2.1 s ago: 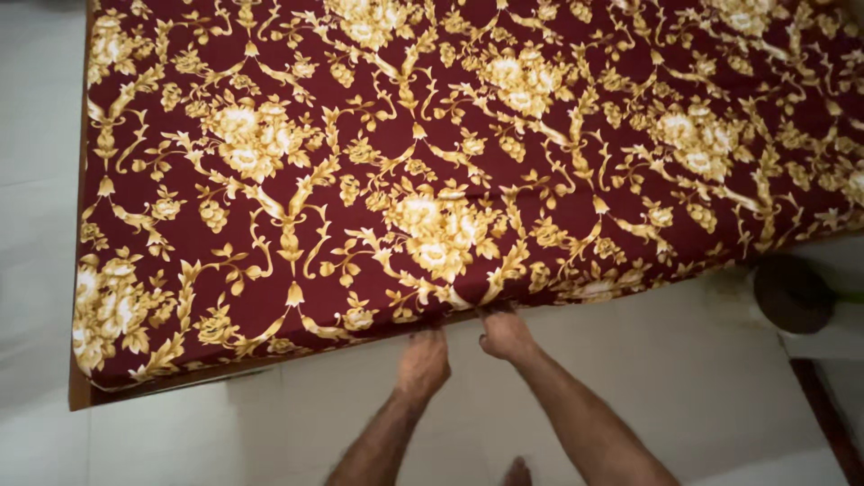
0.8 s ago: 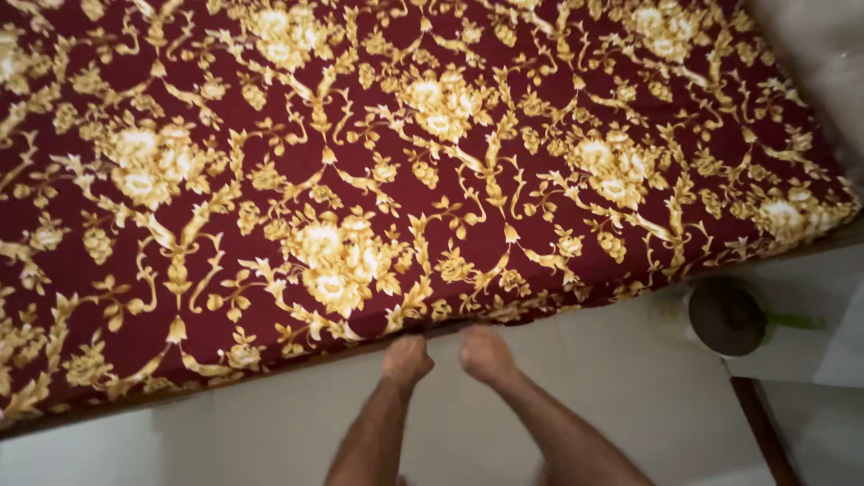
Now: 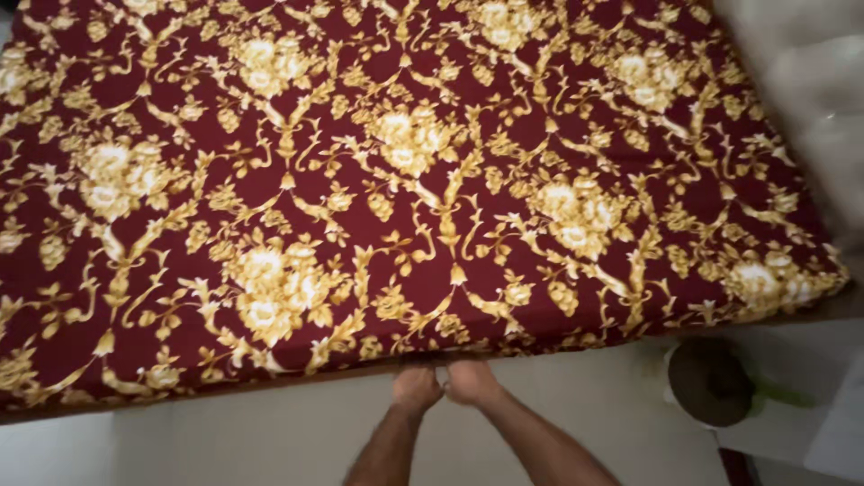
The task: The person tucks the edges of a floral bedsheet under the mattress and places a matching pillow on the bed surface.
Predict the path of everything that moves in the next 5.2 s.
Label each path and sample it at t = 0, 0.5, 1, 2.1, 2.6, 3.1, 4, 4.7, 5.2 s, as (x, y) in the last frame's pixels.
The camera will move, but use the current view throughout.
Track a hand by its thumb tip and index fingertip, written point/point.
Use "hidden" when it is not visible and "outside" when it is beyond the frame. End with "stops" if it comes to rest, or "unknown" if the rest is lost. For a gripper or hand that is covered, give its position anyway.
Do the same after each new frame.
maroon and gold floral bedsheet: (398, 175) (412, 183) (441, 187) (449, 177) (444, 169) (440, 161) (445, 178) (477, 183) (496, 169)
left hand: (442, 377)/(432, 358) (461, 390)/(457, 382) (494, 369)/(487, 347) (526, 338)/(533, 325) (520, 345)/(520, 337) (536, 360)/(521, 364) (490, 369)/(478, 363) (528, 368)/(520, 365) (600, 336)/(585, 339)
right hand: (453, 383)/(451, 359) (514, 373)/(511, 339) (546, 374)/(546, 366) (596, 321)/(588, 320) (585, 340)/(580, 333) (576, 359)/(576, 332) (553, 359)/(553, 333) (640, 340)/(645, 332) (695, 318)/(693, 313)

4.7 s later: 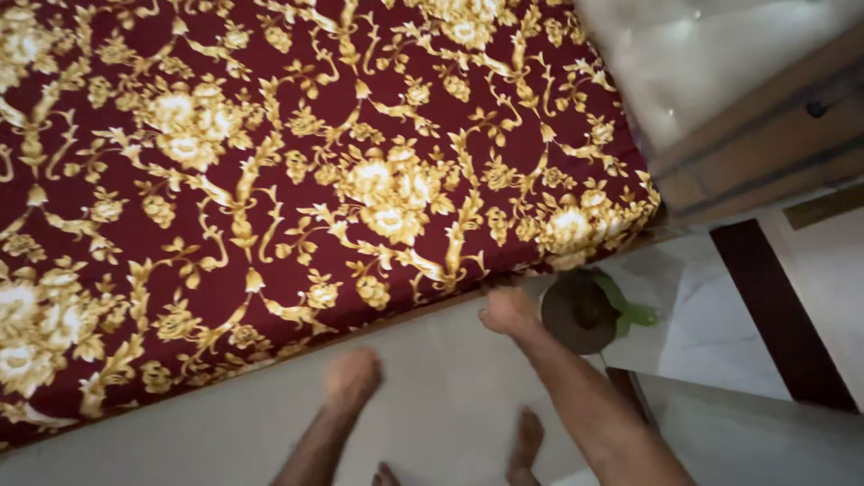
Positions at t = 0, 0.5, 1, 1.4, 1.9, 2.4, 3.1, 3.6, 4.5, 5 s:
maroon and gold floral bedsheet: (304, 175) (325, 157) (349, 152) (356, 146) (304, 145) (304, 145) (291, 172) (241, 178) (199, 204) (184, 196)
left hand: (370, 361)/(365, 359) (444, 316)/(432, 320) (528, 295)/(516, 296) (531, 297)/(520, 277) (510, 304)/(506, 294) (388, 314)/(400, 271) (384, 351)/(364, 329) (320, 359)/(313, 351) (206, 388)/(195, 356) (111, 399)/(101, 390)
right hand: (486, 313)/(494, 303) (538, 282)/(539, 277) (570, 272)/(558, 246) (591, 270)/(592, 247) (570, 273)/(573, 262) (483, 291)/(463, 243) (456, 327)/(448, 314) (404, 338)/(413, 329) (248, 385)/(254, 372) (210, 393)/(221, 384)

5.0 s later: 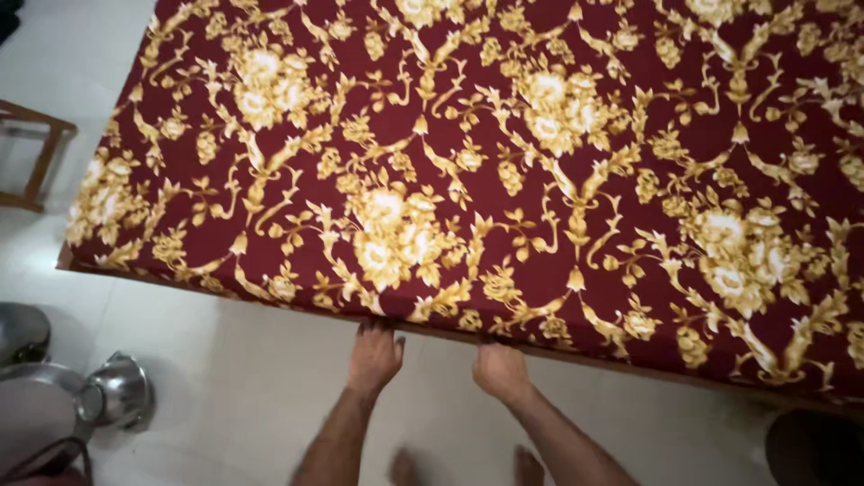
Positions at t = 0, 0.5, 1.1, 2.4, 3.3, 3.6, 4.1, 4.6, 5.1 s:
maroon and gold floral bedsheet: (493, 169) (451, 160) (442, 145) outside stops
left hand: (406, 334)/(396, 322) (333, 333)/(331, 328) (257, 328)/(254, 321) (185, 238)/(198, 178) (179, 105)/(188, 62) (153, 55)/(161, 11) outside outside outside
right hand: (476, 359)/(479, 352) (406, 352)/(412, 353) (365, 347)/(375, 346) (187, 243)/(189, 176) (163, 104)/(208, 82) (140, 46)/(179, 26) outside outside outside

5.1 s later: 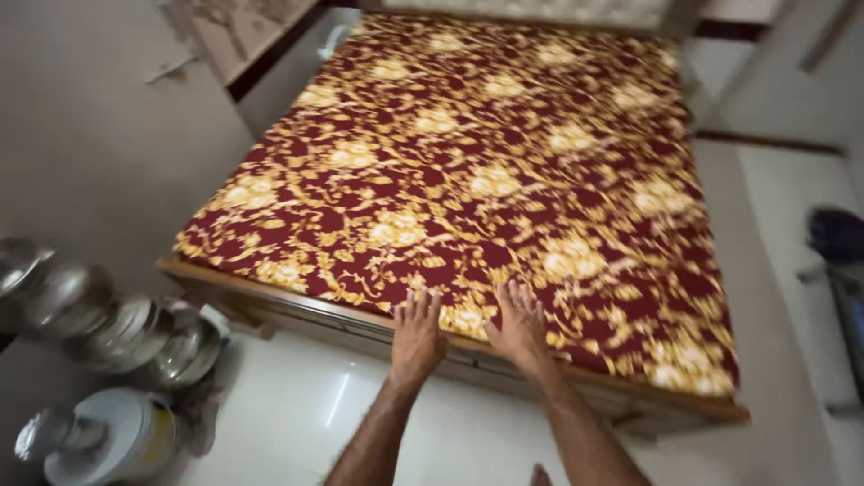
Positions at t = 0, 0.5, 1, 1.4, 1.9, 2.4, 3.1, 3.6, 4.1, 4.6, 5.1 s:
left hand: (442, 332)/(435, 290) (474, 403)/(478, 351) outside outside outside outside outside outside outside outside outside
right hand: (485, 325)/(504, 281) (533, 429)/(571, 384) outside outside outside outside outside outside outside outside outside

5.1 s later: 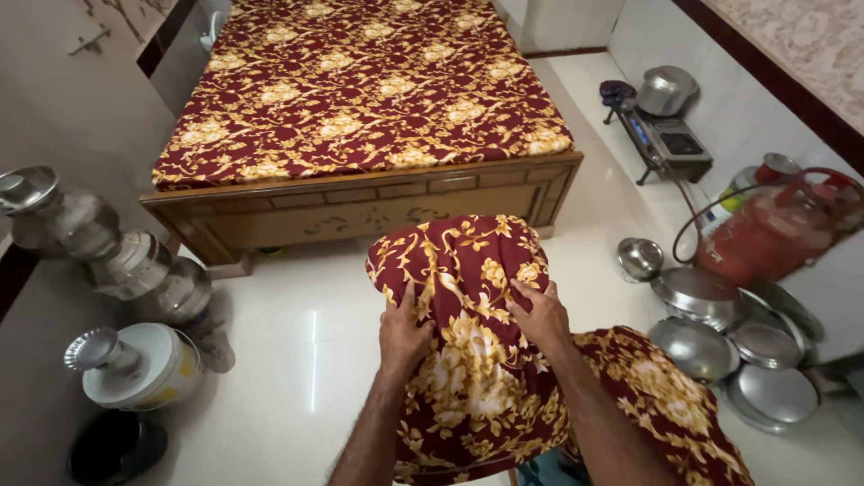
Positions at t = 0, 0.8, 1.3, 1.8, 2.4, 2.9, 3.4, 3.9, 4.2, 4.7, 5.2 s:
maroon and gold floral pillow: (468, 348) (468, 167) (493, 63) (569, 12) outside outside outside outside outside outside outside
left hand: (434, 326)/(409, 278) (426, 225)/(402, 190) (464, 165)/(452, 132) (528, 129)/(519, 105) (591, 75)/(578, 52) (595, 41)/(584, 23) (585, 19)/(571, 1) outside outside outside outside
right hand: (509, 307)/(516, 279) (489, 216)/(495, 196) (524, 172)/(533, 157) (587, 139)/(598, 126) (643, 74)/(652, 55) (635, 35)/(642, 12) (618, 7)/outside outside outside outside outside

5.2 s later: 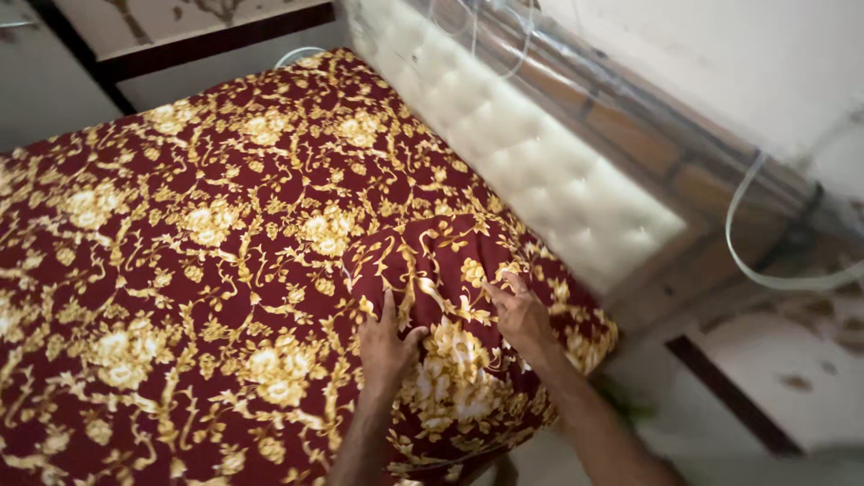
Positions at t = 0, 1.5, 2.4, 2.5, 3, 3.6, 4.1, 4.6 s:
maroon and gold floral pillow: (445, 348) (433, 251) (366, 116) (366, 120) (366, 139) (372, 133) (358, 125) (358, 125)
left hand: (428, 331)/(386, 290) (403, 254)/(374, 232) (385, 218)/(360, 196) (386, 230)/(362, 207) (377, 236)/(360, 208) (385, 238)/(365, 214) (380, 227)/(357, 202) (382, 219)/(357, 187)
right hand: (497, 300)/(484, 282) (468, 218)/(457, 213) (419, 188)/(407, 169) (418, 184)/(403, 165) (394, 186)/(391, 182) (393, 197)/(379, 180) (401, 208)/(396, 182) (402, 206)/(404, 173)

